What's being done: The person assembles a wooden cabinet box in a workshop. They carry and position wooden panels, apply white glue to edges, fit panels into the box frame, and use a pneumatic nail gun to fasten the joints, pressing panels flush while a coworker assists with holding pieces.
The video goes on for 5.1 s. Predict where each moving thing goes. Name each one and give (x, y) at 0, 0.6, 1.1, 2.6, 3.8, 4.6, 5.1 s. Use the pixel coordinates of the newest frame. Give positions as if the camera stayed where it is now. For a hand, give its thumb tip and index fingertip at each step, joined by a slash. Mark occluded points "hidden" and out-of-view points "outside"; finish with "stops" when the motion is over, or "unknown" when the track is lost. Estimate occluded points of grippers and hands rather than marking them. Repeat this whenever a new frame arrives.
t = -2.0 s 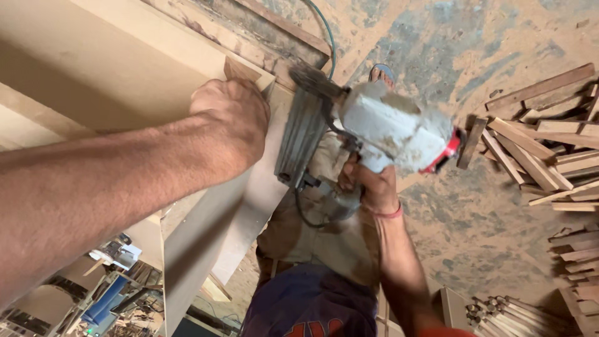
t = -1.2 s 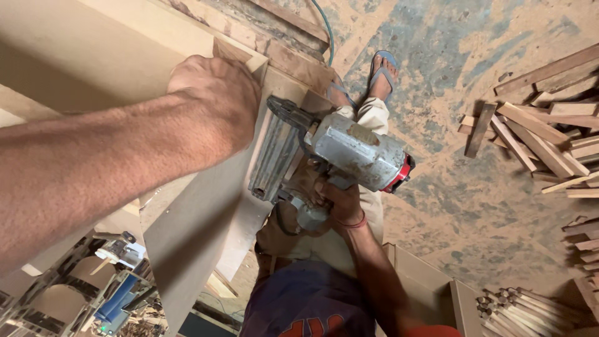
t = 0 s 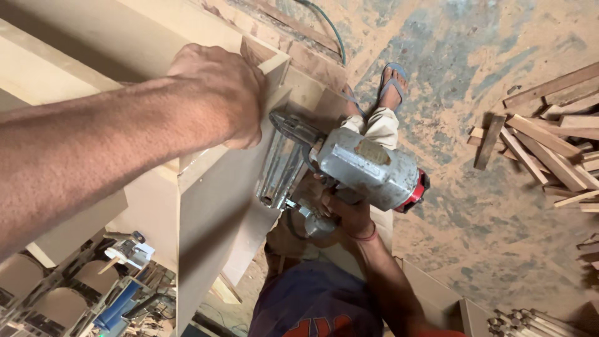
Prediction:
grey pneumatic nail gun: (342, 173) (346, 183) (347, 180) outside outside outside outside
left hand: (237, 135)/(224, 108) (180, 87)/(174, 86) (30, 146)/(36, 83) (251, 123)/(246, 93) (113, 23)/(84, 54) outside outside
right hand: (327, 201)/(319, 180) (327, 212)/(320, 193) (328, 212)/(328, 209) (597, 72)/outside outside outside outside

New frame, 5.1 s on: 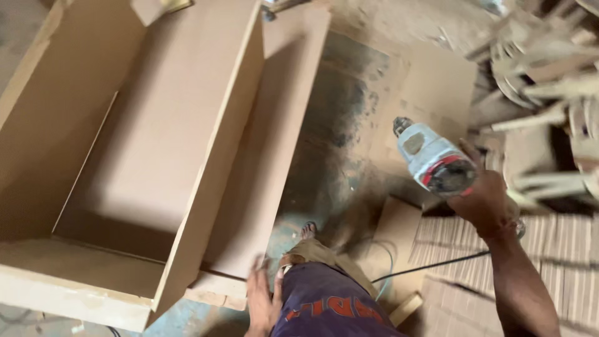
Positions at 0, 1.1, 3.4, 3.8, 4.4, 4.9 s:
grey pneumatic nail gun: (438, 167) (281, 34) (283, 39) stops
wooden glue spreader stick: outside outside outside outside outside (248, 148)
L-shaped wooden panel piece: hidden (238, 271) hidden hidden hidden (259, 204)
left hand: (276, 272)/(262, 260) (289, 167)/(270, 174) unknown
right hand: (445, 184)/(456, 150) (290, 56)/(277, 30) outside outside outside (256, 139)/(243, 151)

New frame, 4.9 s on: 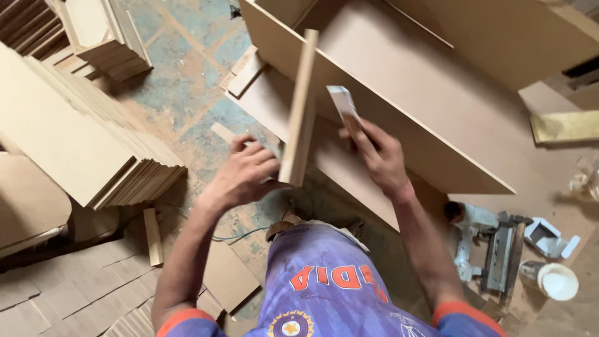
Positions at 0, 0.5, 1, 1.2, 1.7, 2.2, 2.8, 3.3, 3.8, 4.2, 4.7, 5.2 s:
wooden glue spreader stick: (348, 112) (308, 153) (329, 45) (338, 122) (349, 46) (331, 161) (338, 165) (356, 42) (362, 136) (322, 48) (291, 106) (246, 167)
L-shaped wooden panel piece: (298, 117) (292, 107) (307, 120) (309, 111) (317, 116) (317, 108) (319, 108) (317, 108) (309, 112) (296, 126) (274, 181) (249, 193)
left hand: (287, 186)/(271, 171) (273, 175)/(271, 161) (292, 180)/(288, 163) (292, 178)/(286, 165) (301, 181)/(289, 149) (302, 179)/(276, 134) (303, 178)/(277, 133) (303, 180)/(295, 150) (291, 179)/(286, 152) (276, 195)/(275, 174) (240, 236)/(242, 231) (163, 242)/(157, 236)
right hand: (360, 135)/(353, 119) (338, 167)/(319, 150) (349, 74)/(342, 57) (365, 131)/(349, 113) (371, 68)/(357, 47) (364, 179)/(342, 161) (371, 180)/(346, 157) (360, 65)/(356, 55) (354, 153)/(347, 143) (314, 68)/(304, 51) (287, 134)/(286, 121) (252, 193)/(248, 172)

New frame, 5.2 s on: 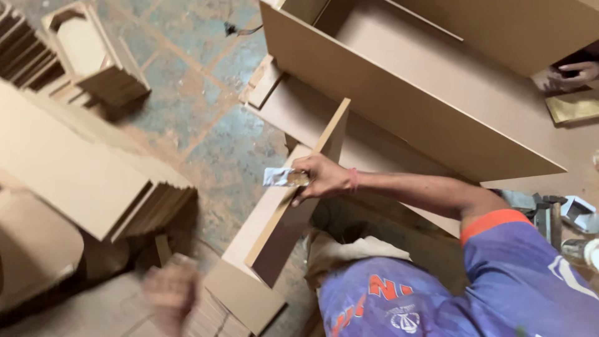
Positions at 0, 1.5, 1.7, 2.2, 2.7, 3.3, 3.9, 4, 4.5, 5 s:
wooden glue spreader stick: (290, 178) (369, 214) (326, 206) outside (319, 321) (348, 257) (366, 258) (372, 235) (354, 299) (351, 280)
L-shaped wooden panel piece: (290, 206) (286, 228) (291, 244) (287, 250) (292, 249) (310, 257) (322, 261) (324, 262) (326, 258) (335, 258)
left hand: (199, 270)/(193, 264) (272, 260)/(266, 268) (276, 283)/(270, 272) (281, 298)/(272, 287) (282, 303)/(275, 287) (292, 307)/(289, 292) (297, 317)/(295, 302) (298, 315)/(296, 302) (301, 315)/(299, 297) (307, 308)/(308, 292)
right hand: (297, 205)/(290, 183) (374, 220)/(363, 211) (326, 218)/(326, 200) (333, 327)/(324, 315) (330, 310)/(327, 320) (347, 264)/(344, 248) (371, 264)/(367, 248) (379, 247)/(373, 234) (363, 310)/(354, 292) (363, 290)/(354, 274)

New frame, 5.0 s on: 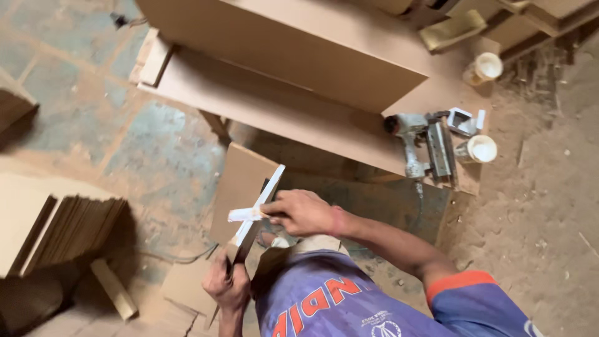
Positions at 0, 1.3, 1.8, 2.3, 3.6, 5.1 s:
wooden glue spreader stick: (255, 214) (486, 157) (500, 161) stops
L-shaped wooden panel piece: (251, 208) hidden (179, 222) (306, 77) outside outside
right hand: (277, 225)/(266, 213) (483, 165)/(487, 161) (359, 151)/(349, 118) (301, 127)/(294, 115) outside outside

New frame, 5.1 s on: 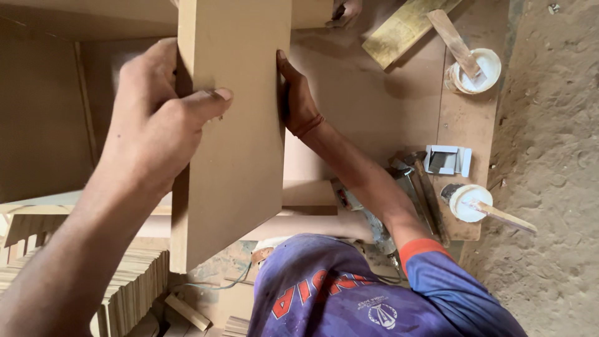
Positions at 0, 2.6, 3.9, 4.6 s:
L-shaped wooden panel piece: (232, 131) (290, 141) (284, 172) (274, 159)
left hand: (223, 92)/(222, 62) (286, 149)/(271, 118) (286, 230)/(291, 219) (278, 236)/(288, 221)
right hand: (280, 52)/(257, 52) (295, 95)/(291, 87) (308, 188)/(300, 180) (338, 215)/(335, 201)

